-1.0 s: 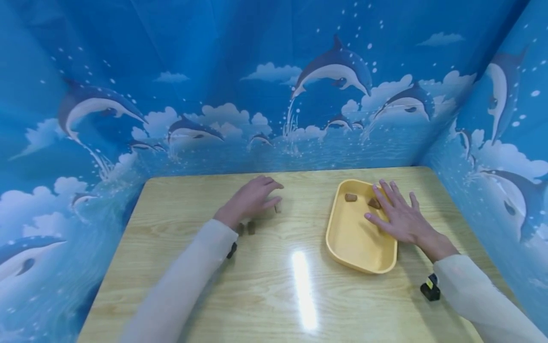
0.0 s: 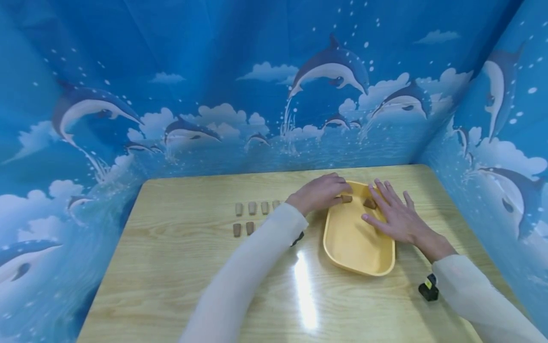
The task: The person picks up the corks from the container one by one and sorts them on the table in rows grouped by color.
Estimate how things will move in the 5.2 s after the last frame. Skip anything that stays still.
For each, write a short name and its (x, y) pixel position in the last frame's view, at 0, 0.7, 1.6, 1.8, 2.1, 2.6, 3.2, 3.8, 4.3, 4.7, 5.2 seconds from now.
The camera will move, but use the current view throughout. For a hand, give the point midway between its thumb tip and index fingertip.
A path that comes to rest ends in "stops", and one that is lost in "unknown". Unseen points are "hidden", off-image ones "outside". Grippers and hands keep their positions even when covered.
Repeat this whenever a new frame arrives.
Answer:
dark brown cork: (348, 199) hidden hidden hidden hidden (341, 197) (307, 197) (274, 208) (265, 222) (264, 226) (265, 227)
left hand: (349, 197) (351, 200) (351, 205) (351, 204) (350, 203) (344, 195) (310, 199) (277, 212) (266, 222) (266, 226) (266, 228)

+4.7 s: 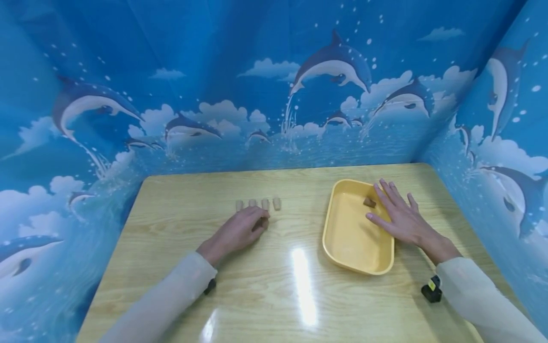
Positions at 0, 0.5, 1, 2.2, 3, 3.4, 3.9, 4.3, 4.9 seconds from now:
left hand: (267, 223) (267, 225) (267, 225) (279, 216) (318, 200) (338, 197) (354, 197) (360, 200) (368, 202)

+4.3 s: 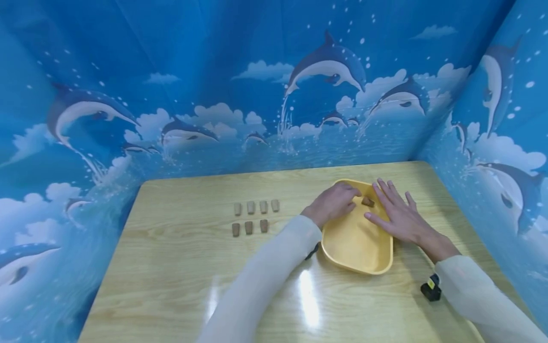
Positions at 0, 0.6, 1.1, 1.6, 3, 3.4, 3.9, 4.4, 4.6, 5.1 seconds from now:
dark brown cork: (368, 202) (368, 202) (367, 204) (361, 208) (356, 208) (345, 208) (323, 205) (297, 210) (290, 212) (278, 219)
left hand: (358, 200) (366, 202) (365, 205) (361, 208) (357, 210) (347, 211) (325, 209) (298, 216) (292, 218) (280, 221)

